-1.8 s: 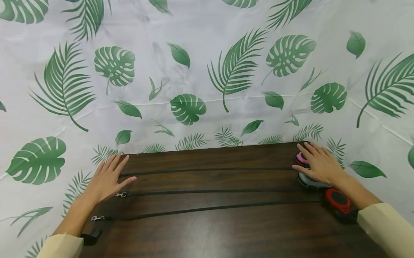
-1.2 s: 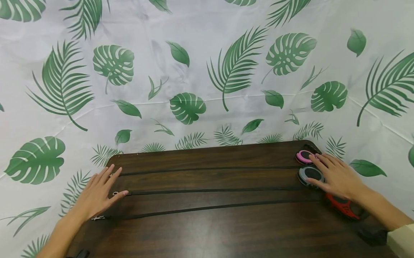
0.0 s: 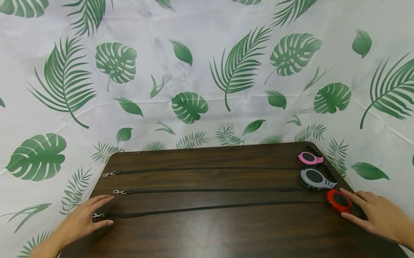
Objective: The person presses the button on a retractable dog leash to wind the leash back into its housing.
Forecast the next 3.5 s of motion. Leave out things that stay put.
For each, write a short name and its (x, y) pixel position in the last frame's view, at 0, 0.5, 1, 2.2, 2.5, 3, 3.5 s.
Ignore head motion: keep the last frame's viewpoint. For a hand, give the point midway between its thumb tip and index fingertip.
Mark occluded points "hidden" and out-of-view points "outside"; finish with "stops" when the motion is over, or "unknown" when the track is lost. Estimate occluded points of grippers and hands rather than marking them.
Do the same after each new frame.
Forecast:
red retractable dog leash: (342, 202) (342, 202) (342, 202) (342, 205) (344, 204) (347, 200) (348, 195)
right hand: (343, 203) (345, 213) (344, 212) (347, 209) (346, 207) (347, 199) (349, 193)

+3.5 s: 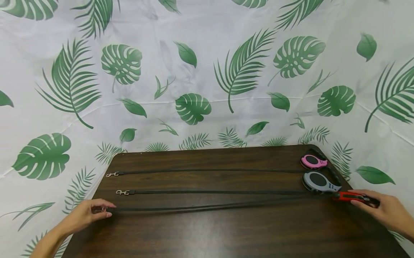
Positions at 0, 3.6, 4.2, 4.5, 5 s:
red retractable dog leash: (353, 198) (338, 171) (330, 169) (325, 168) (311, 168)
left hand: (115, 210) (110, 175) (114, 175) (116, 174) (125, 173)

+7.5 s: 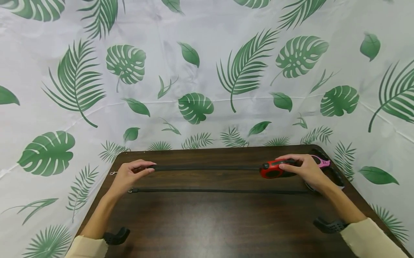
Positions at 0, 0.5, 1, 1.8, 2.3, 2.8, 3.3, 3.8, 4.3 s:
red retractable dog leash: (276, 169) (271, 169) (264, 170) (252, 170) (247, 170) (243, 170) (239, 170) (234, 171) (229, 173)
left hand: (156, 167) (161, 166) (164, 167) (170, 168) (175, 168) (181, 168) (186, 168) (193, 170) (199, 171)
right hand: (281, 163) (276, 163) (269, 163) (256, 163) (252, 163) (248, 164) (244, 164) (239, 166) (234, 167)

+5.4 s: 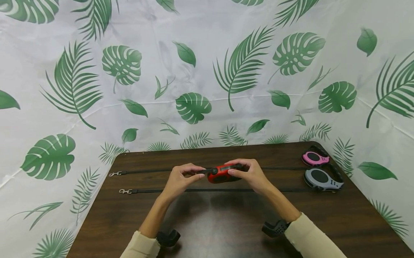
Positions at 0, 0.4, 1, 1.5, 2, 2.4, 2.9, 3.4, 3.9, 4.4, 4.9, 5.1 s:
red retractable dog leash: (223, 173) (222, 175) (222, 176) (221, 177) (218, 182) (215, 191) (213, 199) (211, 203) (212, 207) stops
left hand: (206, 173) (209, 175) (211, 176) (211, 178) (211, 181) (210, 188) (207, 195) (205, 198) (206, 202) (207, 205) (204, 200) (201, 198)
right hand: (229, 168) (227, 169) (226, 171) (225, 172) (222, 176) (219, 183) (216, 191) (214, 194) (217, 196) (216, 198) (219, 194) (222, 193)

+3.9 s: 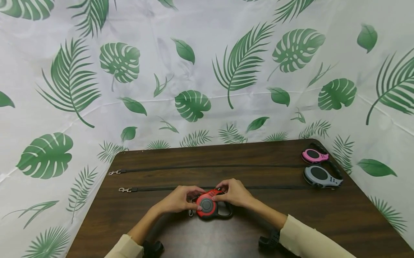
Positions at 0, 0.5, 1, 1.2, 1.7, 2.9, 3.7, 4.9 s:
left hand: (206, 200) (207, 203) (204, 198) (201, 196) (190, 189) (162, 184) (149, 184) (142, 188)
right hand: (216, 194) (216, 196) (219, 192) (222, 191) (236, 184) (273, 176) (301, 171) (326, 178)

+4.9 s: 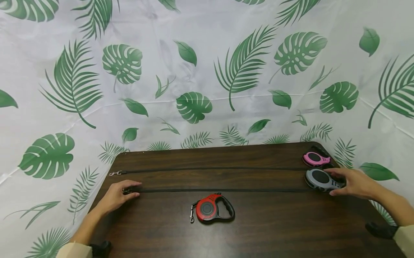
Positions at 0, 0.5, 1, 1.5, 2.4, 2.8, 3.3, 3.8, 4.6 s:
gray retractable dog leash: (324, 180) (324, 180) (323, 179) (324, 179) (325, 172) stops
left hand: (143, 189) (139, 190) (137, 191) (137, 192) (131, 186) (128, 185) (124, 182) (121, 178) (119, 177)
right hand: (327, 182) (328, 185) (329, 184) (328, 184) (330, 173) (330, 169) (329, 168) (331, 166) (335, 162)

